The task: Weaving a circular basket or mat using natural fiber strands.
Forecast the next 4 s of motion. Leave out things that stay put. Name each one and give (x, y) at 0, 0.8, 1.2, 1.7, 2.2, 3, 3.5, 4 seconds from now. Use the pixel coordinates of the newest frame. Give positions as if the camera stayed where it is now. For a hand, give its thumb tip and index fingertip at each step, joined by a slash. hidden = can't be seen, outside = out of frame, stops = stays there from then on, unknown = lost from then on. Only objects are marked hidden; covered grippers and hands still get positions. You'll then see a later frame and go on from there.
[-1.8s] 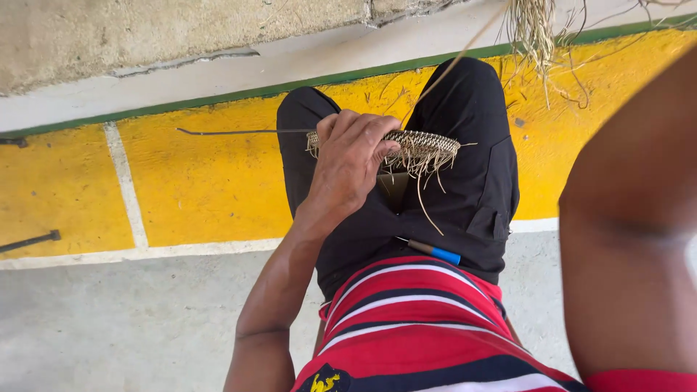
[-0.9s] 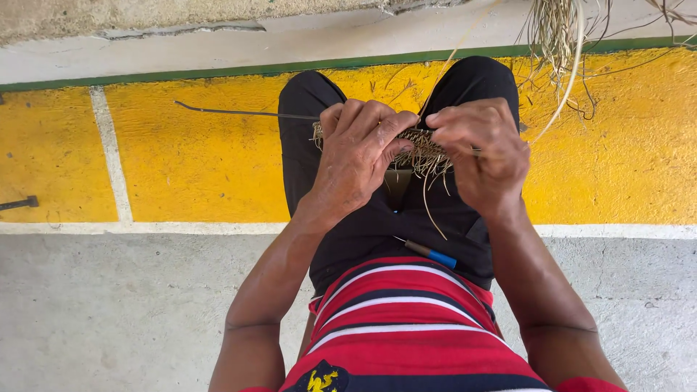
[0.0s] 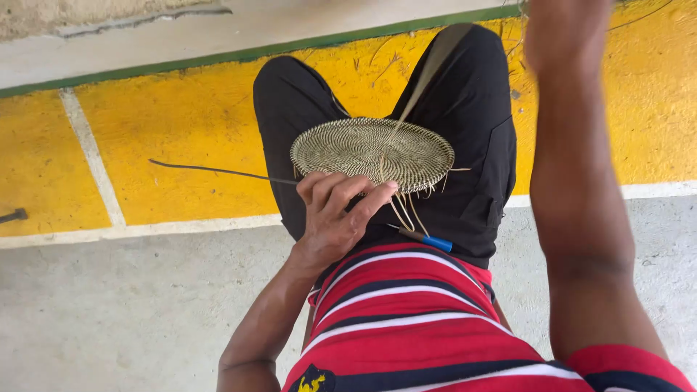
round woven fiber basket: (372, 155) (370, 163) (361, 158) (375, 148) (372, 128) (380, 133) (385, 128) (378, 126)
long tan fiber strand: (427, 76) (474, 130) (453, 108) (435, 102) (486, 71) (434, 128) (435, 83) (437, 18)
left hand: (385, 195)/(396, 187) (341, 194)/(340, 181) (371, 188)/(334, 166) (388, 140)/(386, 129) (395, 110)/(396, 98) (387, 129)/(411, 107) (391, 123)/(411, 109) (378, 118)/(398, 99)
right hand: (459, 82)/(450, 73) (430, 195)/(414, 183) (425, 182)/(412, 171) (430, 141)/(426, 108) (417, 72)/(414, 69) (412, 86)/(406, 84) unknown

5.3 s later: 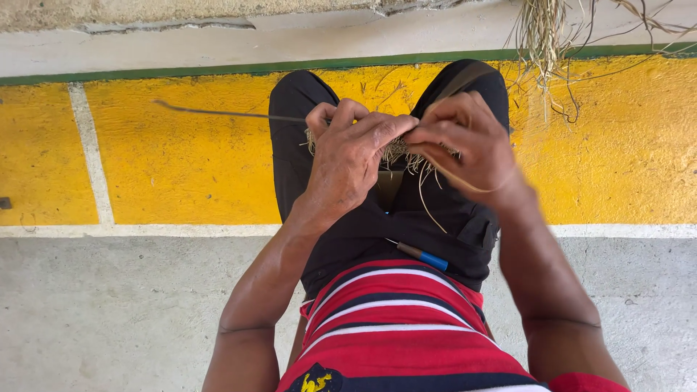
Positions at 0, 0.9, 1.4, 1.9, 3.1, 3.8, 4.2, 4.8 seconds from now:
round woven fiber basket: (383, 148) (391, 148) (392, 145) (389, 142) (386, 150) (391, 149) (402, 143) (396, 140)
long tan fiber strand: (468, 185) (434, 188) (433, 136) (432, 62) (429, 247) (418, 200) (403, 83) (427, 51)
left hand: (386, 141)/(413, 119) (393, 142)/(413, 125) (391, 141)/(409, 130) (388, 133)/(399, 117) (384, 138)/(405, 122) (392, 137)/(404, 124) (398, 140)/(410, 132) (387, 125)/(398, 114)
right hand: (418, 147)/(417, 131) (411, 119)/(401, 111) unknown

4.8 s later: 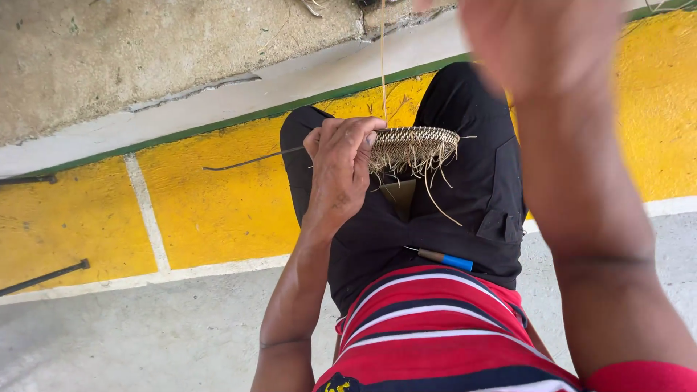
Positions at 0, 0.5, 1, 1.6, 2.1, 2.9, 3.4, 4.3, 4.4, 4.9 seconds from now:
long tan fiber strand: (383, 65) (383, 43) (440, 41) (429, 77) (414, 229) (422, 167) (429, 119) (368, 68) (434, 19) (417, 50)
left hand: (374, 136)/(383, 124) (373, 140)/(381, 122) (374, 144)/(383, 119) (378, 146)/(385, 123) (377, 153)/(386, 142) (380, 149)/(386, 137) (380, 147)/(388, 136) (372, 143)/(380, 128) stops
right hand: (400, 56)/(410, 51) (418, 127)/(417, 116) (395, 145)/(394, 135) (399, 147)/(402, 131) (389, 131)/(383, 123) unknown

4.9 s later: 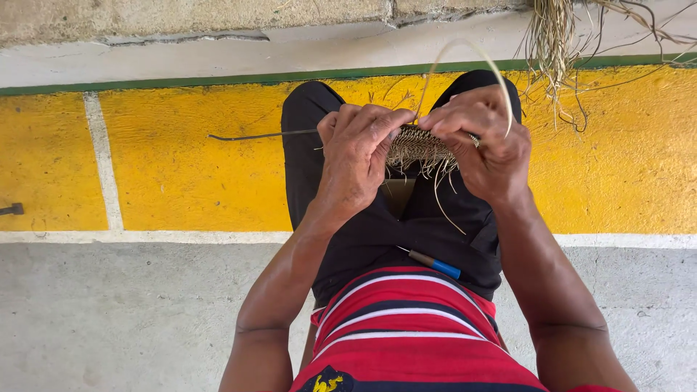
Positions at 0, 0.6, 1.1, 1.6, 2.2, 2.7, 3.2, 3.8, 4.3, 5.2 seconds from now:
round woven fiber basket: (399, 146) (401, 148) (410, 145) (411, 149) (416, 144) (397, 159) (393, 177) (390, 180) (390, 179) (396, 153)
long tan fiber strand: (474, 46) (418, 217) (409, 169) (407, 137) (405, 97) (394, 122) (470, 189) (481, 194) (471, 99) (444, 64)
left hand: (397, 135)/(410, 114) (400, 141)/(413, 126) (400, 138)/(412, 126) (402, 139)/(414, 127) (403, 136)/(414, 127) (383, 166)/(378, 138) (400, 220)/(397, 194) (353, 187)/(350, 178) (388, 164)/(354, 155) (418, 128)/(421, 125)
right hand: (432, 129)/(438, 126) (431, 126)/(427, 113) (454, 51)/(446, 45) unknown

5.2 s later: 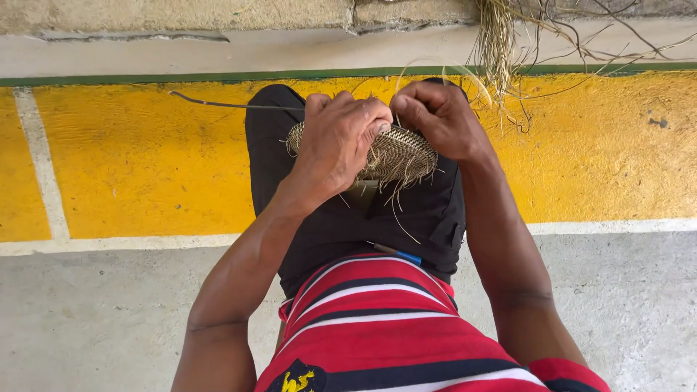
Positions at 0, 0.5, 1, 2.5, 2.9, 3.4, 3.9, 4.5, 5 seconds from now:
round woven fiber basket: (365, 151) (363, 147) (361, 150) (385, 166) (376, 158) (368, 160) (369, 150) (362, 153) (360, 152)
long tan fiber strand: (408, 68) (431, 98) (418, 84) (389, 218) (419, 202) (449, 163) (434, 135) (412, 95) (420, 96)
left hand: (386, 127)/(388, 124) (380, 123)/(401, 111) (379, 123)/(400, 112) (370, 163)/(399, 156) (384, 153)/(411, 142) (375, 149)/(403, 137) (382, 139)/(404, 131) (380, 133)/(394, 120) (377, 135)/(391, 120)
right hand: (400, 103)/(399, 113) (681, 44)/(624, 71) (416, 133)/(426, 127) (399, 124)/(394, 122) (408, 121)/(411, 132) (405, 115)/(398, 114) unknown

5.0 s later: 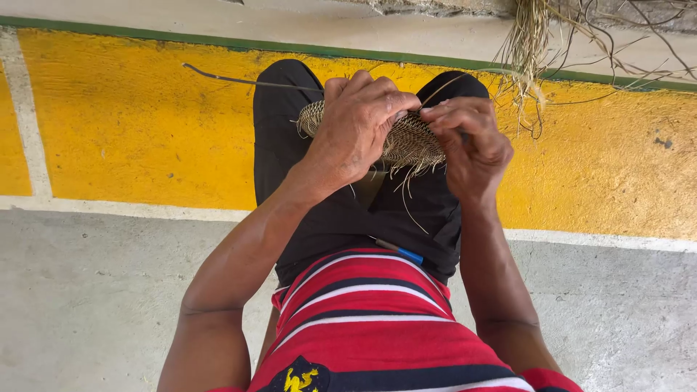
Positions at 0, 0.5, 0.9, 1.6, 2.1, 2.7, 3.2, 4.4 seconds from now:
round woven fiber basket: (378, 134) (389, 150) (398, 144) (399, 141) (391, 140) (380, 140) (386, 153) (376, 146)
long tan fiber strand: (452, 79) (421, 212) (414, 78) (465, 62) (546, 37) (497, 62) (419, 200) (404, 98)
left hand: (398, 118)/(417, 103) (389, 153)/(416, 137) (393, 145)/(416, 131) (398, 134)/(417, 126) (387, 127)/(404, 115) (381, 124)/(405, 111) (387, 144)/(407, 129) (390, 140)/(401, 128)
right hand: (429, 126)/(438, 124) (419, 131)/(410, 121) (450, 52)/(443, 48) unknown

